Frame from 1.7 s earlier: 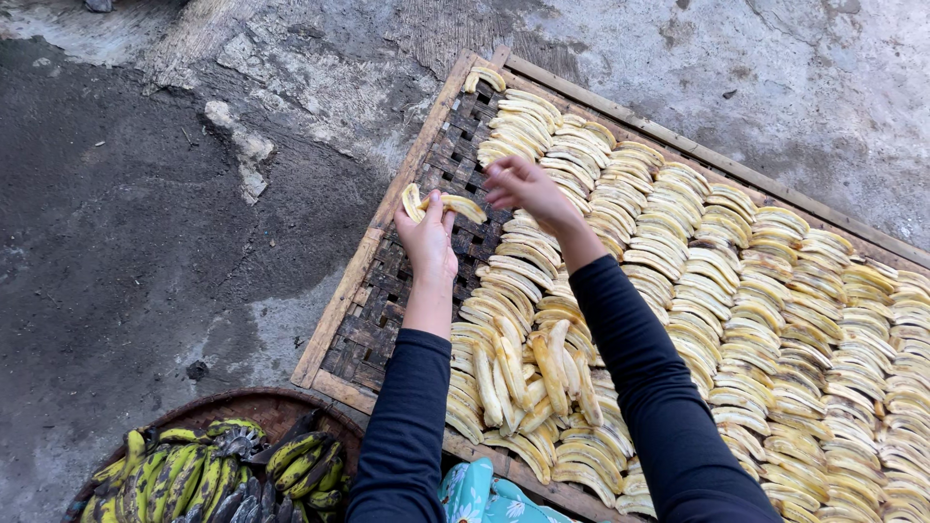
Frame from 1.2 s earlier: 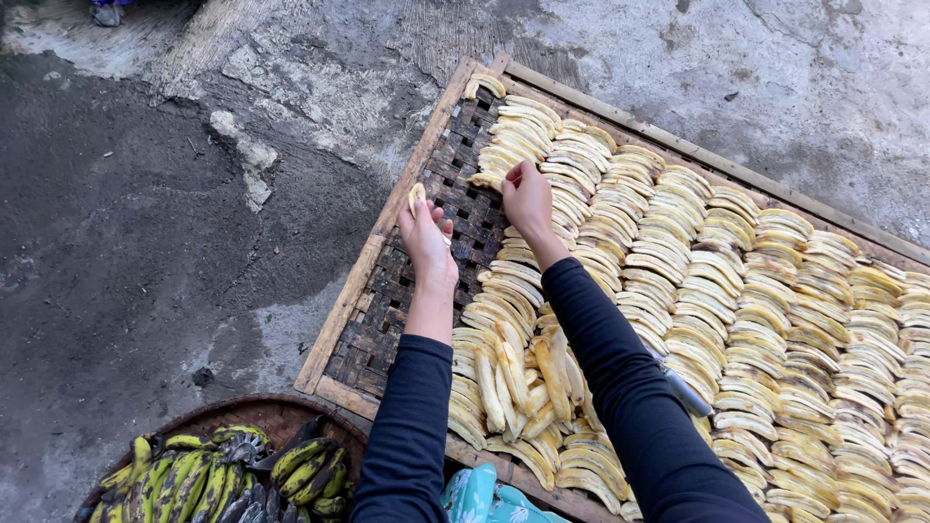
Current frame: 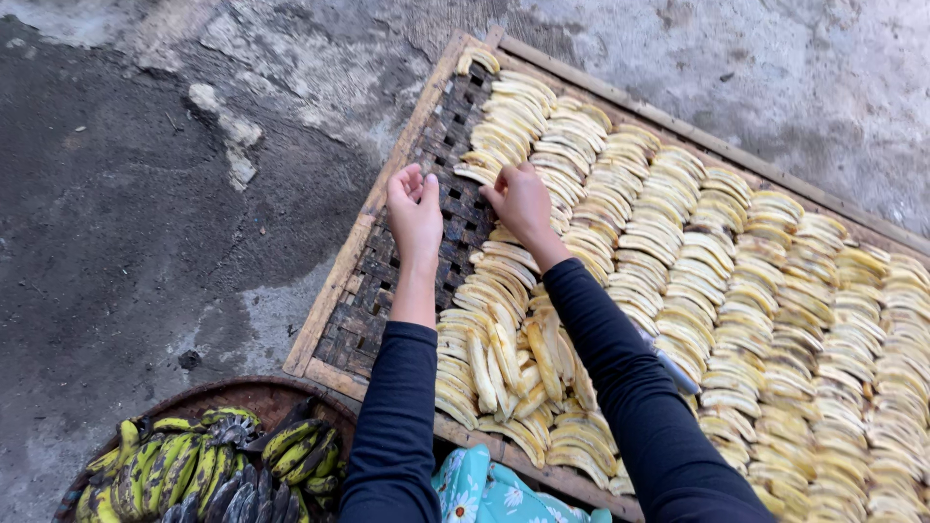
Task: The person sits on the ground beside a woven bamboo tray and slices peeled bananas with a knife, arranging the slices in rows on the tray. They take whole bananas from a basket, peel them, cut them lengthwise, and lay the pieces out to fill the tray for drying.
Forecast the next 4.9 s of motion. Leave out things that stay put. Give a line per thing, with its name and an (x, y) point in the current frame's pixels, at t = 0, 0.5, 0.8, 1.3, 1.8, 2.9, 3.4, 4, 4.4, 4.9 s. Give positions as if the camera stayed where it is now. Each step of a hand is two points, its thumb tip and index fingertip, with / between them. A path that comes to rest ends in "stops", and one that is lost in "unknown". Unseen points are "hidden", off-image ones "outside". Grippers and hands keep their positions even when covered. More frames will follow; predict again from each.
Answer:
slender curved banana slice: hidden hidden hidden hidden (481, 250) (379, 339) (339, 377) (343, 400) stops
golden curved banana slice: (543, 359) (538, 338) (541, 316) (574, 245) (466, 223) (236, 312) (253, 383) (336, 381) (337, 407) (337, 407)
long whitish banana slice: (554, 343) (555, 313) (563, 299) (546, 223) (434, 205) (192, 269) (241, 309) (310, 305) (325, 313) (385, 292)
left hand: (433, 168)/(417, 159) (496, 194)/(483, 179) (502, 198)/(491, 185) (557, 236)/(563, 242) (463, 184)/(465, 181) (254, 258)/(232, 241) (291, 300)/(275, 283) (332, 306)/(329, 309) (341, 312)/(328, 309) (364, 304)/(360, 272)
right hand: (480, 188)/(501, 190) (533, 358)/(555, 313) (549, 332)/(560, 309) (566, 248)/(559, 230) (483, 227)/(491, 194) (414, 314)/(416, 300) (389, 337)/(383, 327) (393, 314)/(392, 301) (396, 324)/(398, 308) (393, 275)/(384, 271)

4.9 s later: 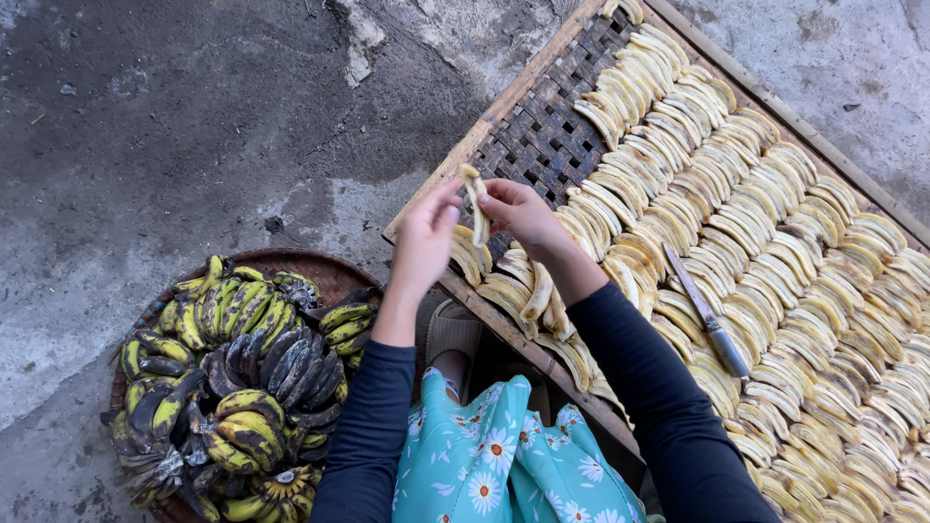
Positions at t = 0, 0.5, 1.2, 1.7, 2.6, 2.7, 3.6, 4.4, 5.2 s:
long whitish banana slice: (475, 203) (483, 238) (466, 227) (466, 227) (466, 227) (466, 227) (466, 227) hidden hidden
yellowish banana slice: hidden hidden (541, 245) (478, 200) (484, 222) (484, 222) (484, 222) hidden hidden
broad cream banana slice: hidden hidden (533, 232) (393, 194) (490, 186) (497, 207) (490, 212) (490, 212) hidden
light yellow banana slice: hidden hidden hidden hidden hidden hidden (548, 226) (504, 203) (517, 220)
golden banana slice: hidden hidden hidden hidden hidden hidden (530, 217) (463, 180) (527, 212)
left hand: (450, 211)/(453, 182) (470, 229)/(469, 213) (525, 269)/(531, 231) (411, 200)/(401, 194) (484, 198)/(460, 174) (487, 216)/(455, 169) (543, 225)/(547, 224) (458, 186)/(455, 160) (530, 197)/(526, 189)
right hand: (479, 196)/(469, 192) (513, 235)/(534, 225) (520, 253)/(533, 240) (485, 211)/(493, 205) (498, 202)/(496, 196) (504, 210)/(503, 203) (554, 240)/(556, 223) (507, 186)/(510, 182) (562, 236)/(591, 233)

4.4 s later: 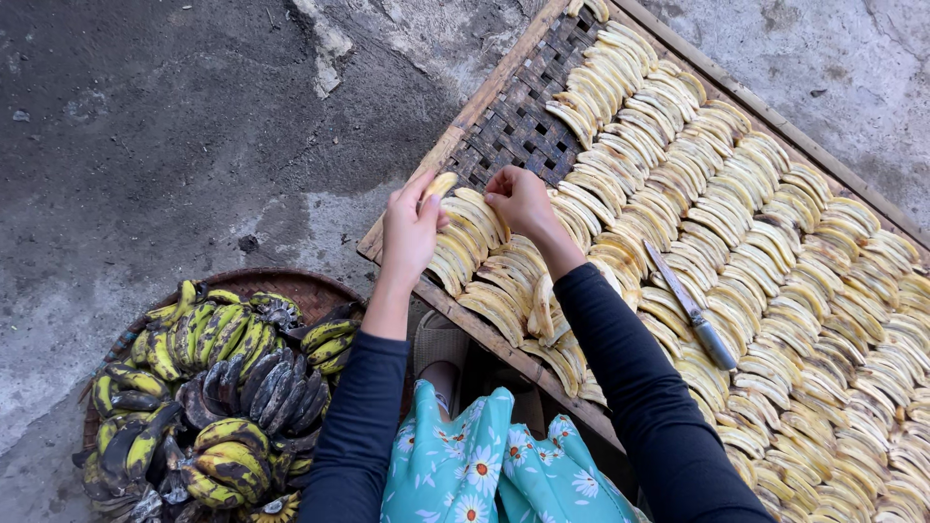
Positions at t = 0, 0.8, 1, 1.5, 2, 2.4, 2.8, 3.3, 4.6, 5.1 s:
light yellow banana slice: (484, 208) (497, 224) hidden hidden hidden hidden hidden hidden hidden hidden
golden banana slice: (439, 187) (507, 216) (506, 214) (506, 214) hidden hidden hidden hidden hidden hidden
arched yellow banana slice: hidden (562, 274) (561, 270) (548, 194) (518, 202) (510, 197) (499, 190) (499, 190) hidden hidden
flat pale banana slice: hidden hidden hidden hidden hidden (601, 291) (594, 285) (512, 159) (512, 179) (512, 179)
curved tan banana slice: hidden hidden hidden hidden hidden hidden hidden hidden (549, 161) (520, 169)
left hand: (435, 194)/(431, 167) (509, 200)/(504, 192) (517, 183)/(517, 174) (502, 185)/(510, 169) (498, 193)/(520, 178) (522, 205)/(530, 194) (557, 220)/(549, 187) (481, 194)/(475, 161) (529, 233)/(510, 181) (550, 295)/(524, 263)
right hand: (486, 191)/(488, 186) (544, 237)/(573, 232) (547, 256)/(574, 243) (570, 192)/(573, 188) (520, 207)/(521, 195) (600, 256)/(614, 248) (590, 282)/(591, 275) (534, 162)/(535, 156) (553, 175)/(556, 157) (580, 256)/(581, 229)

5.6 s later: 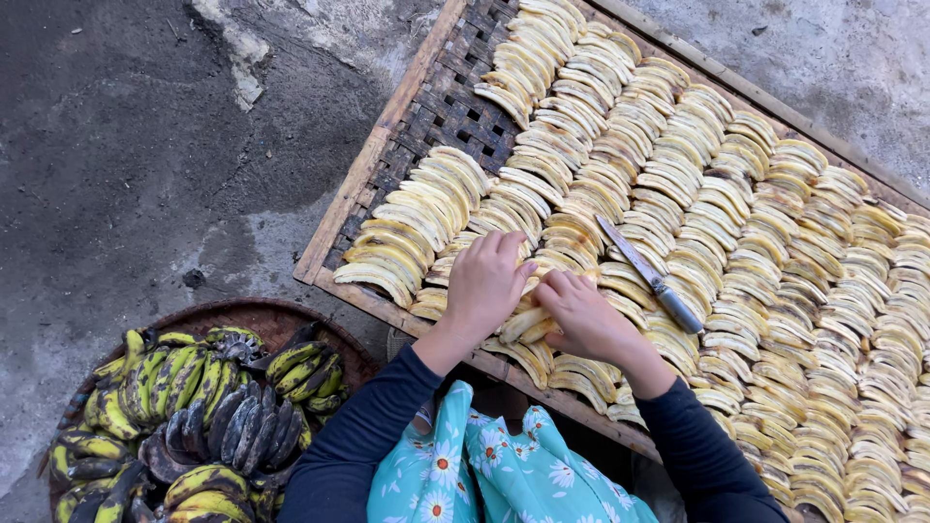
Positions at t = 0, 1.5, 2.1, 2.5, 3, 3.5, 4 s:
long cream banana slice: hidden (468, 229) (463, 145) (462, 145) (462, 146) (462, 146) hidden
wide pale banana slice: hidden (454, 218) (424, 180) (452, 141) (472, 134) stops
short yellow banana slice: hidden (446, 219) (410, 197) (423, 192) (438, 189) (446, 195) (455, 157)
orange-yellow banana slice: hidden (440, 226) (406, 201) (416, 195) (432, 195) stops
left hand: (534, 268)/(521, 241) (454, 219)/(469, 205) (431, 198)/(422, 173) (431, 188)/(428, 169) (419, 191)/(418, 167) (423, 188)/(427, 174) (400, 188)/(410, 178)
right hand: (553, 338)/(540, 303) (493, 207)/(478, 193) (478, 145)/(484, 139) (463, 160)/(457, 149) (482, 136)/(483, 125) (441, 222)/(433, 176) (466, 173)/(455, 150)

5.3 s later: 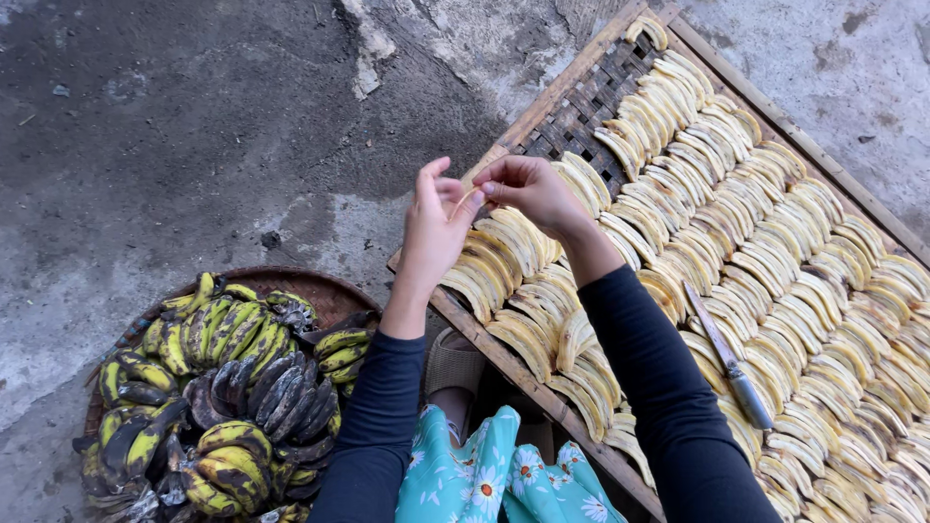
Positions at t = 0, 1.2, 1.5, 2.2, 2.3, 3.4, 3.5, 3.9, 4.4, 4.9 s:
orange-yellow banana slice: (471, 196) (447, 246) stops
small bunch of banana slices: (573, 337) (583, 325) (585, 323) (565, 306) (560, 289) (518, 259) (517, 257) (505, 224) (462, 211) (498, 224)
thick tan banana slice: hidden (659, 354) (655, 359) (647, 301) (603, 274) (538, 233) (538, 233) (524, 260) (614, 176) (609, 152)
left hand: (475, 203)/(447, 165) (571, 336)/(583, 304) (561, 342)/(580, 304) (576, 286)/(579, 270) (569, 274)/(570, 259) (531, 242)/(529, 228) (532, 243)/(529, 228) (492, 220)/(490, 199) (435, 202)/(436, 184) (475, 216)/(474, 190)
right hand: (485, 190)/(478, 183) (628, 367)/(662, 340) (643, 365)/(654, 335) (629, 304)/(627, 265) (595, 281)/(594, 251) (533, 236)/(523, 225) (530, 233)/(522, 224) (540, 260)/(559, 237) (636, 180)/(626, 178) (612, 167)/(619, 167)

